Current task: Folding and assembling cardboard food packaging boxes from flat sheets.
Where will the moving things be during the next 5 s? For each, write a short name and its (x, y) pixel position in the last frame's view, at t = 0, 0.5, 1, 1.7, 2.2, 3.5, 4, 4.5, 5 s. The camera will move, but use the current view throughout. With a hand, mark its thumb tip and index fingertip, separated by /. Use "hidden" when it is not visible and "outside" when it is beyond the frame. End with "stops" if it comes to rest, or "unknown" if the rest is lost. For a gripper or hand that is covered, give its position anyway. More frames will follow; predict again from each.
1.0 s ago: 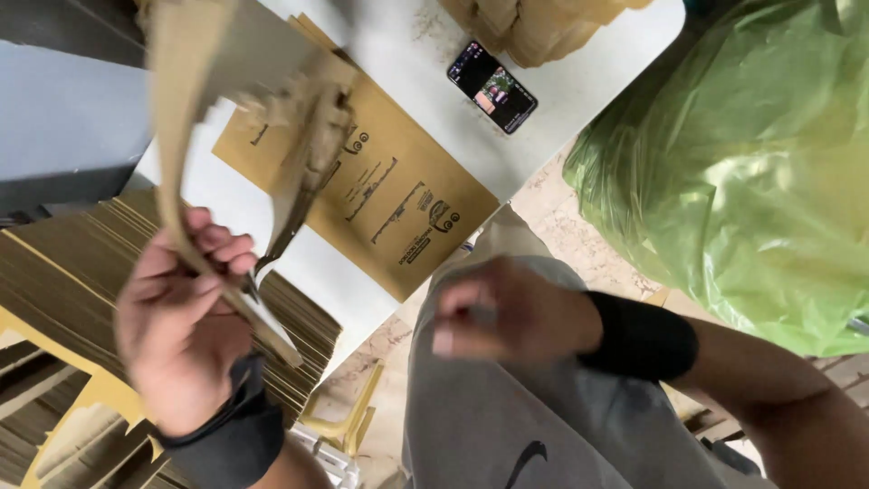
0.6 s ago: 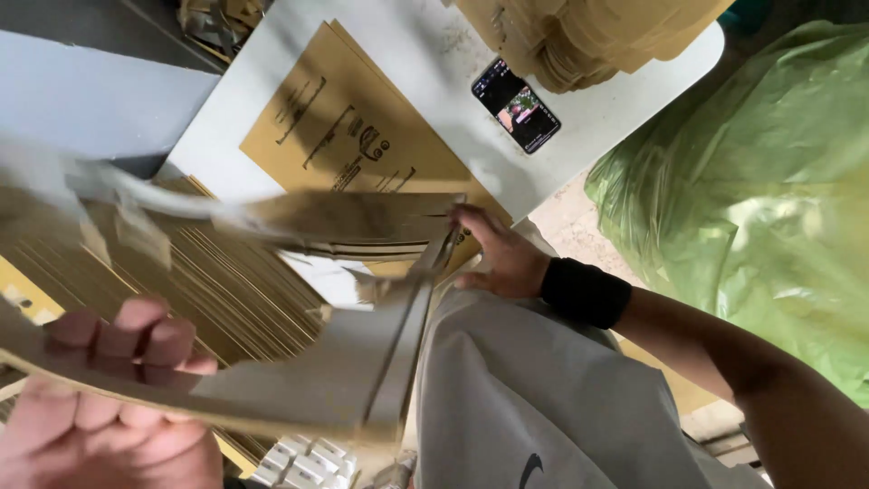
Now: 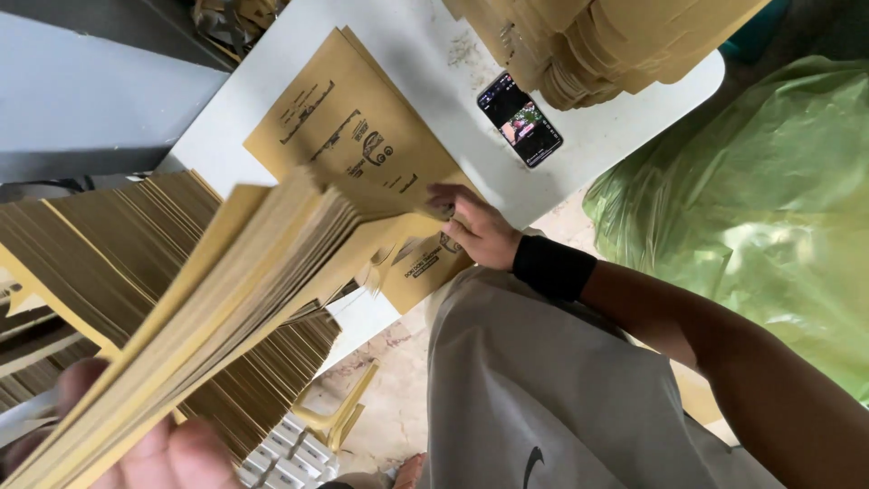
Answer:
bunch of printed die-cut brown cardboard sheets: (278, 272) (293, 198) (370, 189) (391, 171) (391, 174) (399, 181) (400, 184) (403, 183) (388, 190)
left hand: (233, 451)/(187, 417) (44, 423)/(87, 280) (252, 164)/(272, 143) (423, 298)/(398, 299) (432, 307)/(384, 290) (436, 311)/(420, 307) (425, 296)/(419, 304) (428, 292)/(411, 291) (418, 291)/(403, 295)
right hand: (444, 220)/(428, 190) (448, 204)/(475, 212) (474, 193)/(487, 192) (483, 181)/(501, 177) (471, 202)/(492, 188) (527, 257)/(494, 219) (515, 246)/(503, 193) (522, 235)/(507, 201) (402, 300)/(427, 291)

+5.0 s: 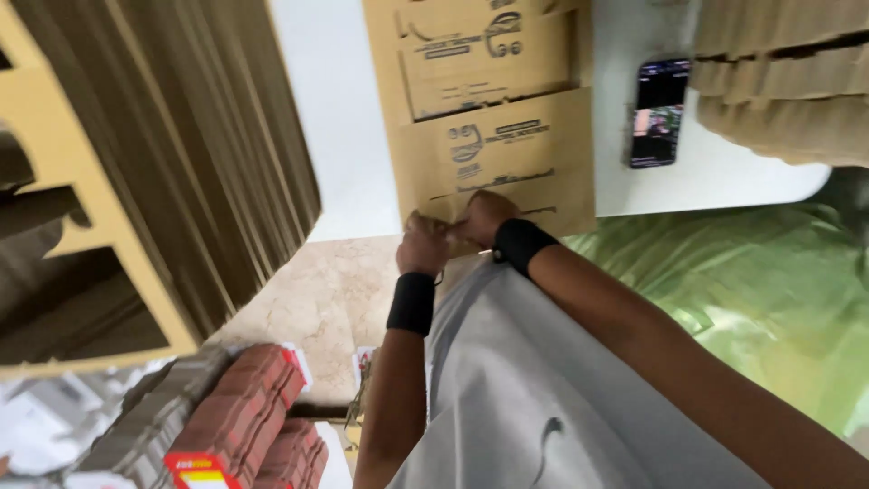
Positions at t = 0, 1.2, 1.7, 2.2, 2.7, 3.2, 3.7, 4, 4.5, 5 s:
bunch of printed die-cut brown cardboard sheets: (489, 99) (489, 101) (462, 100) (450, 94) (461, 90) (465, 83) (459, 82) (461, 82) (450, 85) (451, 86)
left hand: (448, 223)/(420, 215) (452, 247)/(456, 243) (381, 228)/(396, 219) (383, 227)/(400, 226) (459, 214)/(454, 180) (501, 231)/(535, 151) (487, 216)/(524, 146) (511, 208)/(525, 148) (485, 189)/(515, 137) (494, 211)/(508, 143)
right hand: (441, 228)/(469, 232) (455, 230)/(466, 243) (446, 228)/(476, 235) (441, 226)/(472, 231) (543, 219)/(535, 241) (517, 219)/(497, 247) (518, 223)/(498, 243) (524, 202)/(508, 237) (508, 208)/(511, 238) (507, 240)/(508, 231)

